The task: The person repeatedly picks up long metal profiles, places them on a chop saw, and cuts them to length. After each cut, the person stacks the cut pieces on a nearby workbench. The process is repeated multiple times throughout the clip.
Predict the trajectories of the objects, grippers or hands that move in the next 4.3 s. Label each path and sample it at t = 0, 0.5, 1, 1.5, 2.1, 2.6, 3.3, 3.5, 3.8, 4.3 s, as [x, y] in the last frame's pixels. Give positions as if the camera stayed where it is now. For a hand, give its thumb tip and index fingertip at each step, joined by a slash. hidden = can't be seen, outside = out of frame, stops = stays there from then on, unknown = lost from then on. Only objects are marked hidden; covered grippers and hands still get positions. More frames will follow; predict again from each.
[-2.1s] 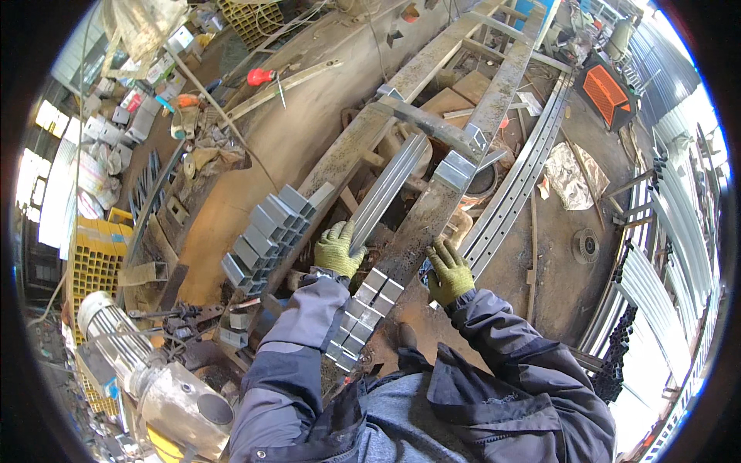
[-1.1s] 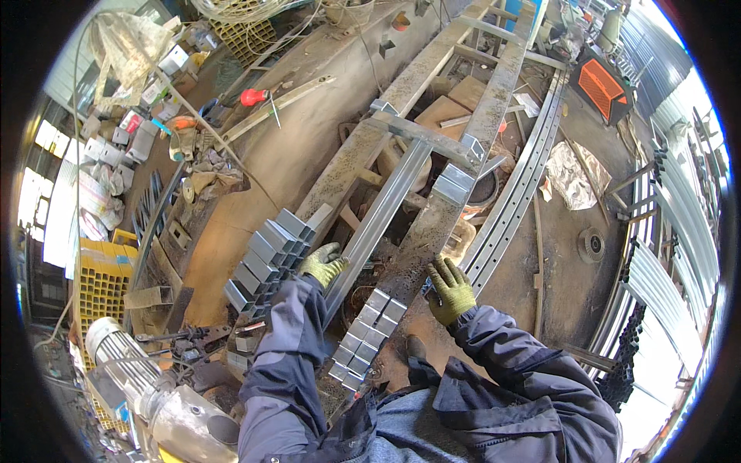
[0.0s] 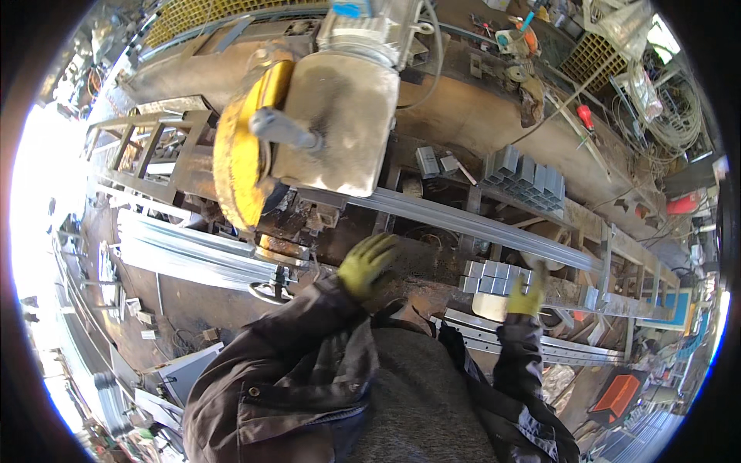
bundle of galvanized square tubes: [463, 222] [410, 214] [392, 212] [383, 217] [431, 250] stops
left hand: [392, 275]/[397, 249] [235, 279]/[233, 272] [280, 286]/[271, 274] [268, 277]/[269, 273] [260, 273]/[268, 269] [260, 272]/[265, 266] [282, 276]/[275, 268] stops
right hand: [523, 278]/[537, 261] [371, 222]/[389, 186] [379, 228]/[392, 191] [379, 228]/[394, 191] [384, 284]/[395, 252] [385, 285]/[392, 251] [393, 286]/[392, 255] stops

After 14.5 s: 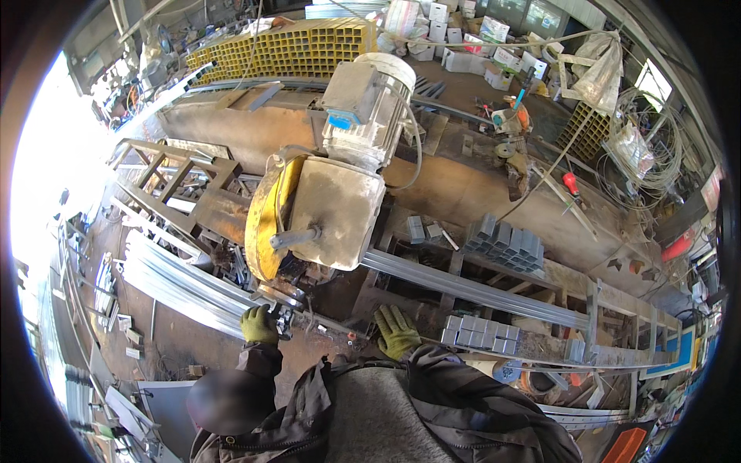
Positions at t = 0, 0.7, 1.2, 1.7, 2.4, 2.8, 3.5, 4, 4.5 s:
bundle of galvanized square tubes: [440, 281] [440, 281] [440, 281] [440, 281] [440, 281] [440, 281] [440, 281] [439, 287] [470, 297]
short galvanized tube pieces: hidden hidden hidden [279, 228] [269, 222] [206, 252] hidden hidden hidden
left hand: [270, 317]/[267, 306] [272, 317]/[270, 307] [274, 319]/[270, 307] [242, 298]/[231, 299] [247, 213]/[256, 203] [191, 266]/[188, 251] [201, 297]/[204, 294] [403, 297]/[412, 272] [399, 284]/[412, 264]
right hand: [378, 340]/[377, 311] [380, 340]/[378, 311] [380, 341]/[379, 314] [385, 338]/[388, 315] [386, 339]/[391, 313] [387, 340]/[396, 313] [377, 338]/[386, 313] [389, 354]/[387, 336] [432, 396]/[434, 395]

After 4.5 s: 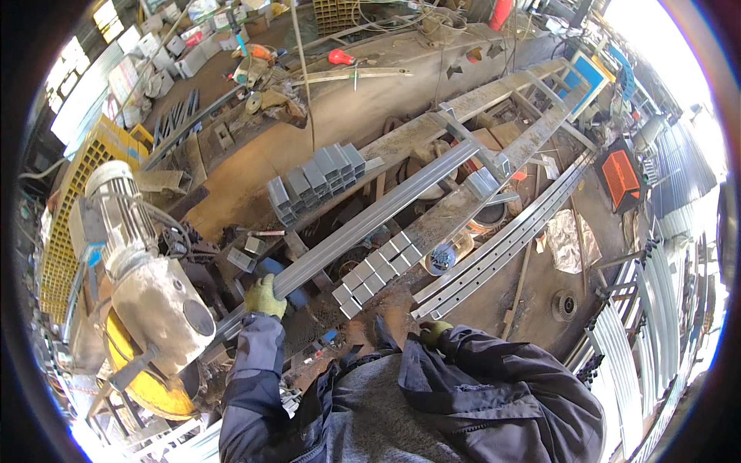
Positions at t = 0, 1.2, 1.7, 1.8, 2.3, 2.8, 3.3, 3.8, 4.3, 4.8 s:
bundle of galvanized square tubes: [353, 231] [354, 229] [354, 227] [354, 227] [360, 230] [375, 225] [412, 252] [461, 361] [484, 441] outside
left hand: [282, 299]/[271, 275] [275, 300]/[266, 276] [270, 300]/[265, 278] [270, 300]/[265, 279] [276, 305]/[267, 277] [328, 269]/[321, 241] [399, 261]/[401, 233] [327, 329]/[335, 303] [338, 328]/[357, 292] [450, 369]/[448, 362]
right hand: [419, 334]/[422, 327] [435, 327]/[439, 321] [459, 264]/[454, 263] [450, 235]/[446, 230] [418, 176]/[410, 180] [474, 156]/[461, 149] [532, 219]/[516, 211] [538, 364]/[535, 358] [515, 450]/[515, 443] outside

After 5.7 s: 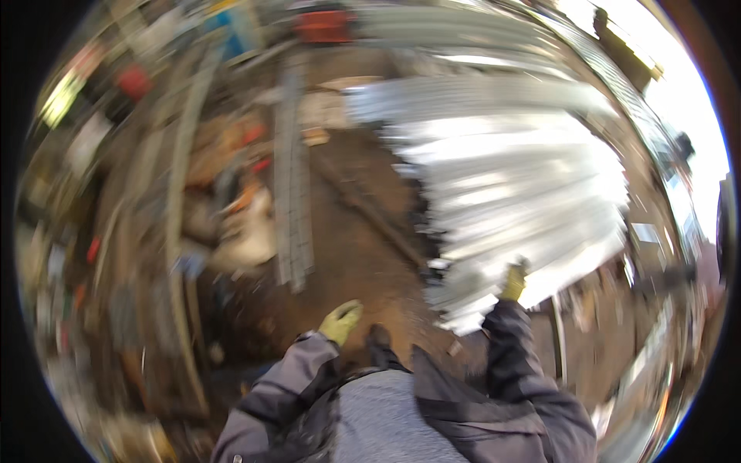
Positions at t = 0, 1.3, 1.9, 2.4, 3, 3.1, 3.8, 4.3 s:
left hand: [358, 310]/[358, 303] outside unknown
right hand: [503, 264]/[512, 251] [209, 388]/[198, 379] [229, 384]/[225, 375] [218, 431]/[213, 426] [242, 405]/[238, 401] [248, 400]/[244, 397] [264, 387]/[260, 375] [259, 400]/[258, 386]

